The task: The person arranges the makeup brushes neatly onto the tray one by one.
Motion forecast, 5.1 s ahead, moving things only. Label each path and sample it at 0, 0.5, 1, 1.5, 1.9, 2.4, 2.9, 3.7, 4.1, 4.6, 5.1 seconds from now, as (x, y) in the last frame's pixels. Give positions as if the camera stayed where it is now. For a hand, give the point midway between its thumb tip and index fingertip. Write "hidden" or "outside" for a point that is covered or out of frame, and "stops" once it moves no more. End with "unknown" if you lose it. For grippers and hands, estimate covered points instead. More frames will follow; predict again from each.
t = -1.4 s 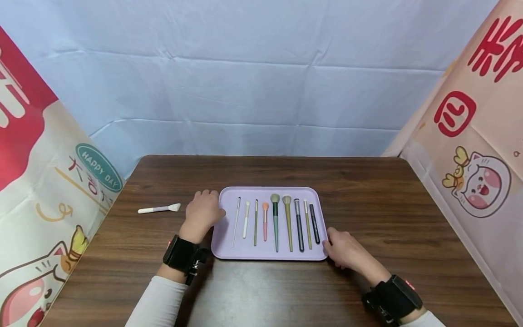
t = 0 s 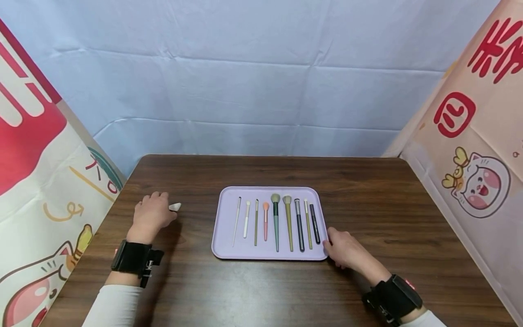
white makeup brush with wide angled bristles: (172, 208) (172, 208) (164, 208) (165, 208) (166, 208) (165, 208) (171, 205) (187, 205) (193, 204) (203, 205) (214, 206)
left hand: (177, 206) (170, 205) (168, 208) (170, 209) (170, 210) (171, 211) (177, 207) (193, 208) (200, 209) (211, 209) (220, 209)

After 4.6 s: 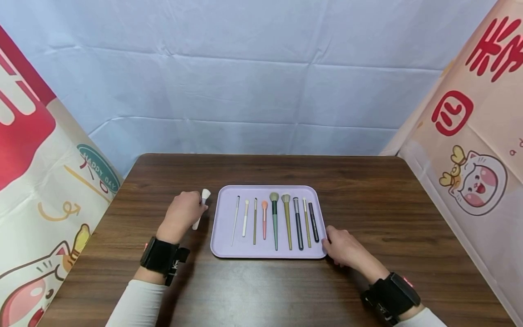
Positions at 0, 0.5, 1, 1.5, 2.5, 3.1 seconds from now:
white makeup brush with wide angled bristles: (202, 204) (213, 205) (220, 207) (222, 210) (225, 213) hidden
left hand: (210, 208) (219, 208) (226, 209) (229, 211) (232, 213) unknown

